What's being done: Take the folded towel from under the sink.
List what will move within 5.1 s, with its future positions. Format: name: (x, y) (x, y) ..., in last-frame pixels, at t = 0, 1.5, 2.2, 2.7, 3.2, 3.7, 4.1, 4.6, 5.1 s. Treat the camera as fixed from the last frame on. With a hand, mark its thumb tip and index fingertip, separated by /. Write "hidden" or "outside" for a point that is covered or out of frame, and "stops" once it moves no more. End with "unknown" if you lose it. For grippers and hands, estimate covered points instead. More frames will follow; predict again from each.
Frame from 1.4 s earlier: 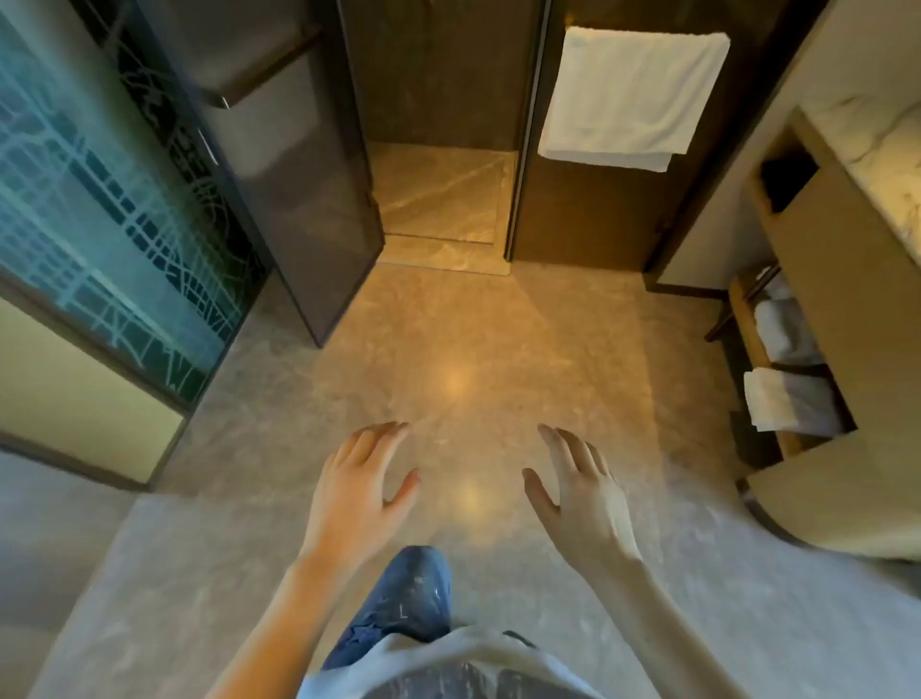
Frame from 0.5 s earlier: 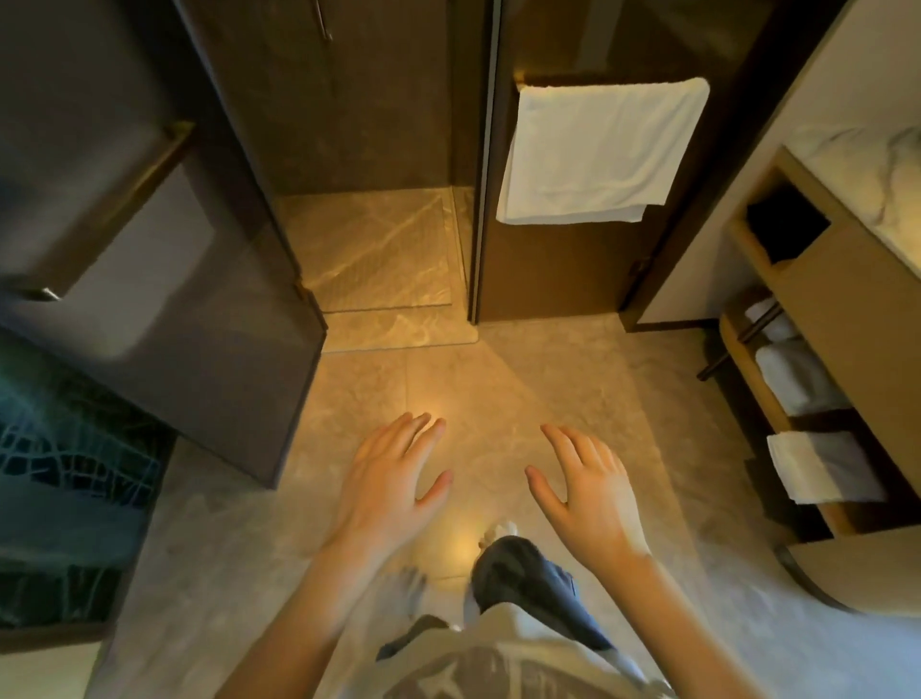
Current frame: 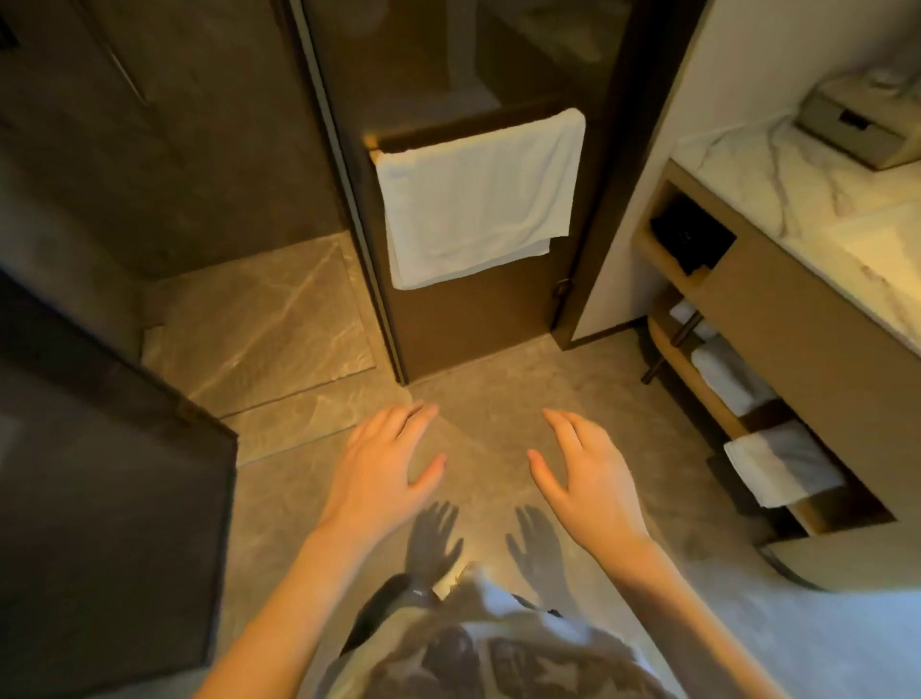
left hand: (443, 453)/(433, 409) (838, 361)/(846, 353) (884, 403)/(889, 387) (852, 414)/(854, 406) (736, 476)/(745, 464) (695, 494)/(706, 485) (736, 470)/(753, 459) (754, 458)/(762, 448) (750, 455)/(757, 450)
right hand: (532, 449)/(547, 409) (917, 427)/outside outside (904, 442)/outside (760, 493)/(777, 493) (716, 506)/(732, 507) (754, 493)/(774, 493) (776, 485)/(787, 486) (777, 487)/(790, 487)

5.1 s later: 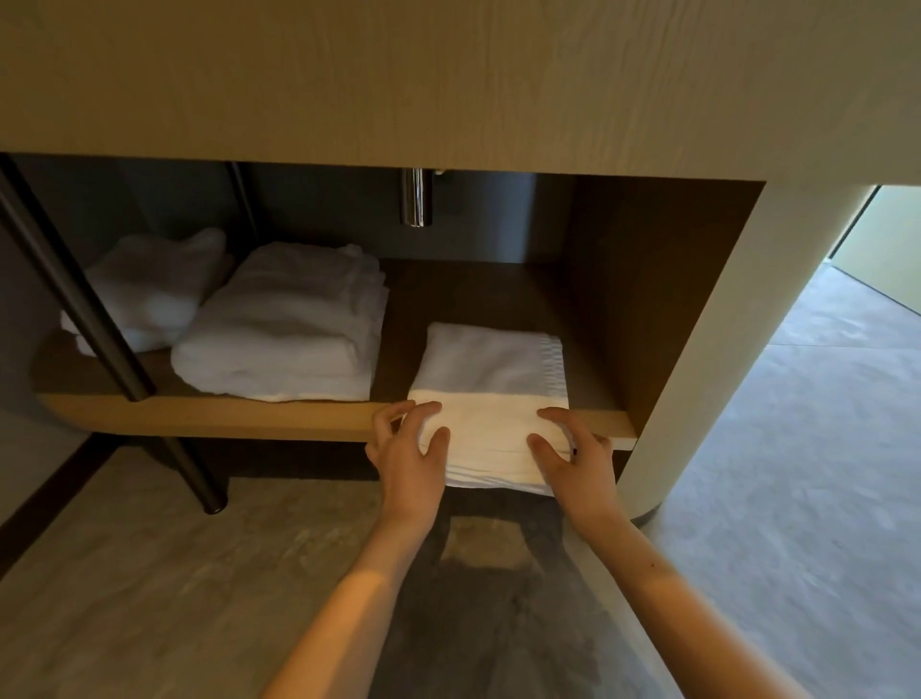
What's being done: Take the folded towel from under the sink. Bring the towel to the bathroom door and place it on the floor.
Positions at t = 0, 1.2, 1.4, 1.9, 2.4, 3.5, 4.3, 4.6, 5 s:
white towel: (491, 404) (509, 515) (513, 513) (528, 562) (529, 623) hidden hidden hidden hidden
left hand: (449, 428)/(445, 409) (470, 565)/(451, 490) (452, 526)/(454, 493) (481, 603)/(469, 501) (485, 658)/(471, 557) unknown
right hand: (533, 431)/(540, 409) (549, 572)/(564, 486) (551, 530)/(569, 484) (569, 609)/(583, 501) (574, 662)/(578, 546) unknown

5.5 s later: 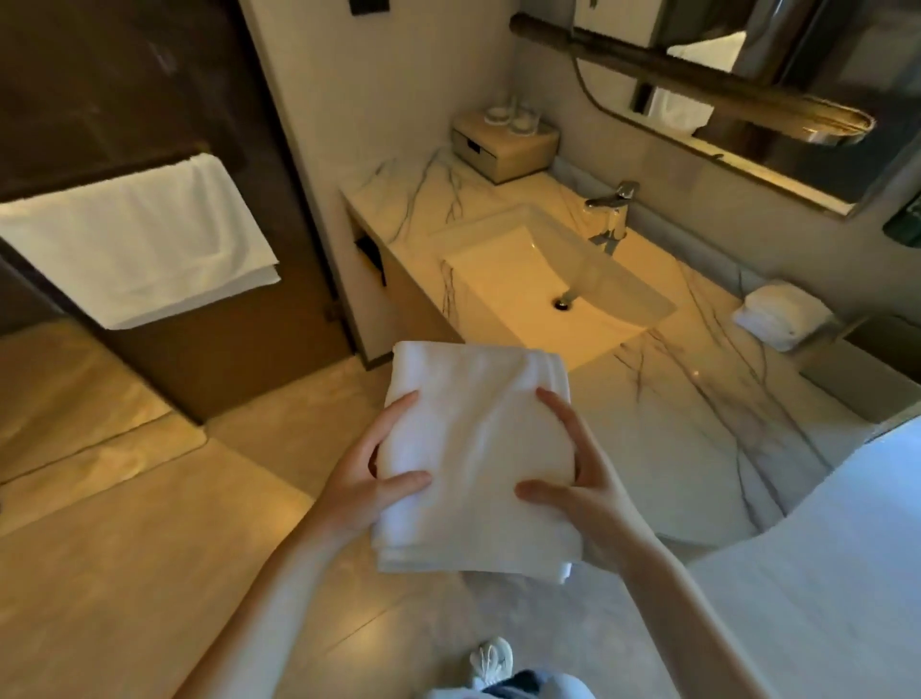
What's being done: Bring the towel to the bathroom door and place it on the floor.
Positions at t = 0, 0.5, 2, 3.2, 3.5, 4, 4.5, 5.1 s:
white towel: (476, 455) outside hidden outside outside outside outside (120, 564)
left hand: (434, 472)/(418, 393) outside unknown
right hand: (521, 491)/(540, 396) outside unknown

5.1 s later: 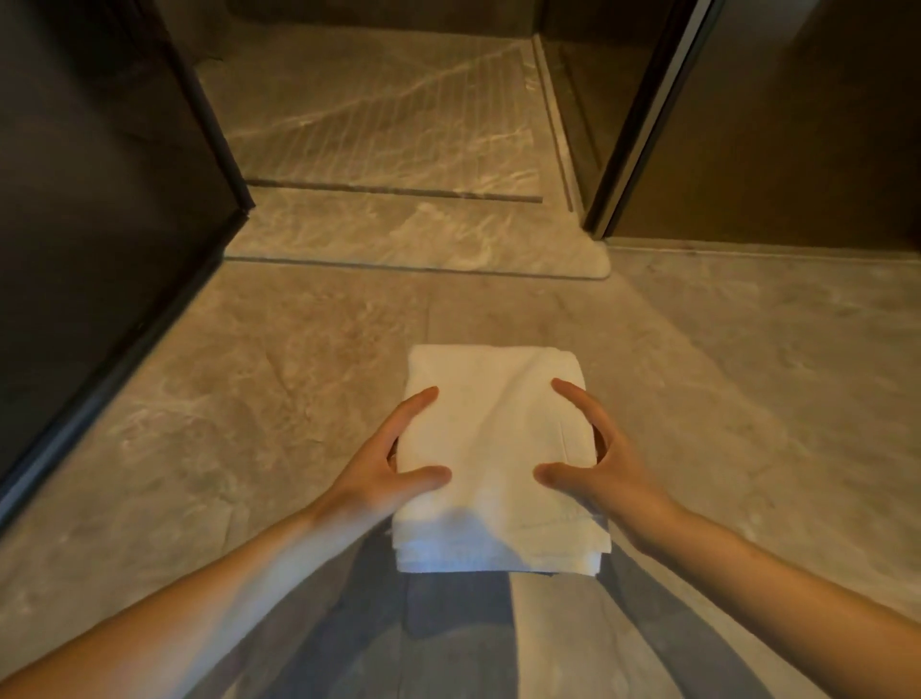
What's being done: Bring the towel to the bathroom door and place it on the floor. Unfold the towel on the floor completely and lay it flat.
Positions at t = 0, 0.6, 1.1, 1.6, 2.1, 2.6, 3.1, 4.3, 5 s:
white towel: (497, 455) (483, 488) (482, 487) (480, 487) (478, 516) (478, 515) (476, 516) (471, 529) (472, 528)
left hand: (450, 473)/(437, 390) (448, 507)/(433, 432) (477, 464)/(469, 408) (474, 465)/(467, 412) (463, 536)/(465, 461) (430, 621)/(454, 538) (442, 593)/(454, 540) (440, 561)/(458, 526) (434, 450)/(441, 442)
right hand: (537, 468)/(554, 384) (518, 511)/(533, 433) (484, 460)/(493, 408) (486, 463)/(491, 413) (487, 522)/(490, 458) (500, 620)/(488, 528) (504, 592)/(491, 555) (495, 600)/(480, 512) (523, 481)/(509, 461)

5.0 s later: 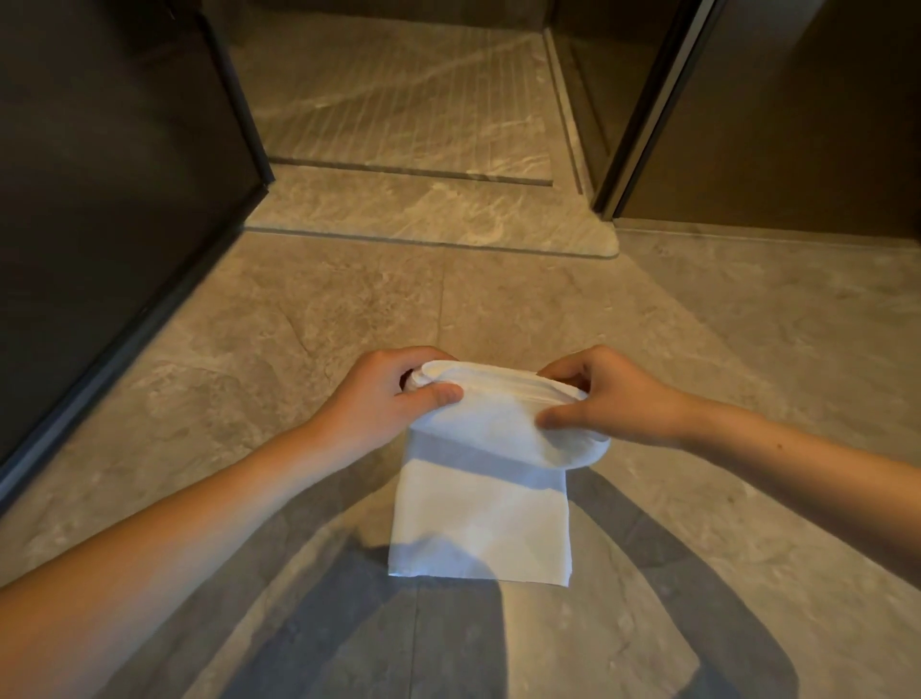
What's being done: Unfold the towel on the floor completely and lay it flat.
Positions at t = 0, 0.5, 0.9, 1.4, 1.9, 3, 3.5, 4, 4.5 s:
white towel: (491, 461) (490, 455) (485, 452) (486, 456) (482, 473) (486, 410) (484, 408) (485, 413) (485, 416)
left hand: (457, 388)/(463, 380) (456, 396)/(481, 347) (446, 374)/(477, 353) (436, 378)/(461, 353) (437, 362)/(460, 335) (471, 311)/(476, 260) (471, 361)/(464, 321) (475, 366)/(468, 324) (466, 446)/(462, 399)
right hand: (539, 420)/(526, 402) (558, 386)/(539, 382) (565, 420)/(515, 350) (548, 417)/(534, 394) (561, 376)/(546, 367) (530, 318)/(532, 282) (496, 366)/(513, 329) (493, 368)/(507, 330) (486, 454)/(493, 401)

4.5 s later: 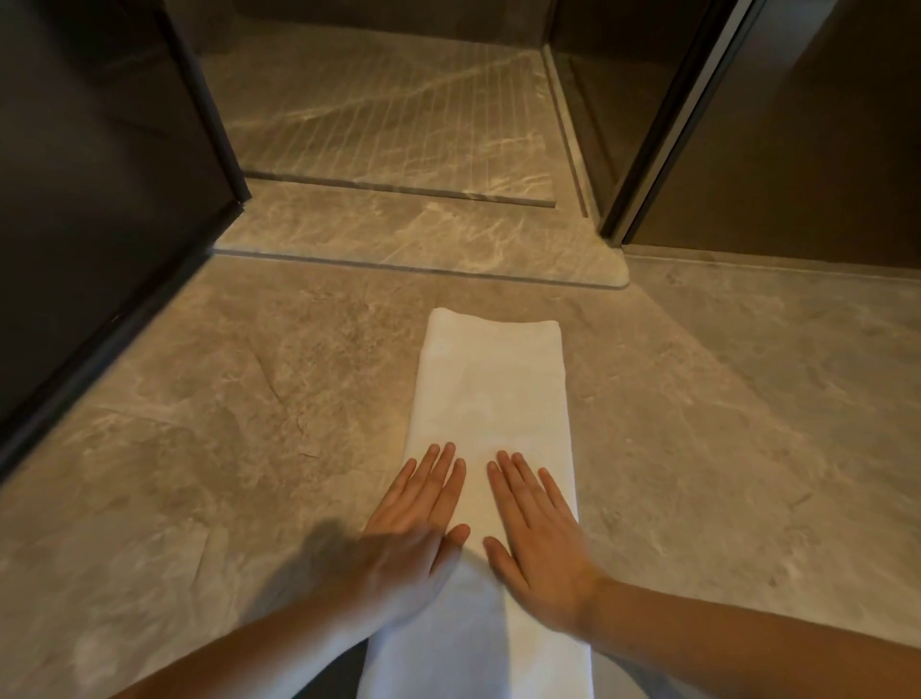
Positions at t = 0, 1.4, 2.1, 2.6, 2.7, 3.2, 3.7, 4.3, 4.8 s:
white towel: (485, 483) (607, 488) (607, 493) (610, 493) (610, 493) (615, 499) (614, 502) (522, 481) (450, 479)
left hand: (463, 521)/(458, 460) (592, 480)/(574, 424) (650, 444)/(688, 424) (657, 446)/(671, 419) (647, 445)/(666, 413) (628, 430)/(641, 387) (588, 404)/(612, 354) (391, 384)/(417, 323) (294, 426)/(311, 378)
right hand: (487, 531)/(495, 464) (617, 481)/(616, 419) (671, 522)/(673, 477) (677, 548)/(660, 481) (677, 551)/(654, 491) (698, 539)/(640, 473) (649, 534)/(605, 462) (433, 525)/(385, 445) (338, 515)/(321, 467)

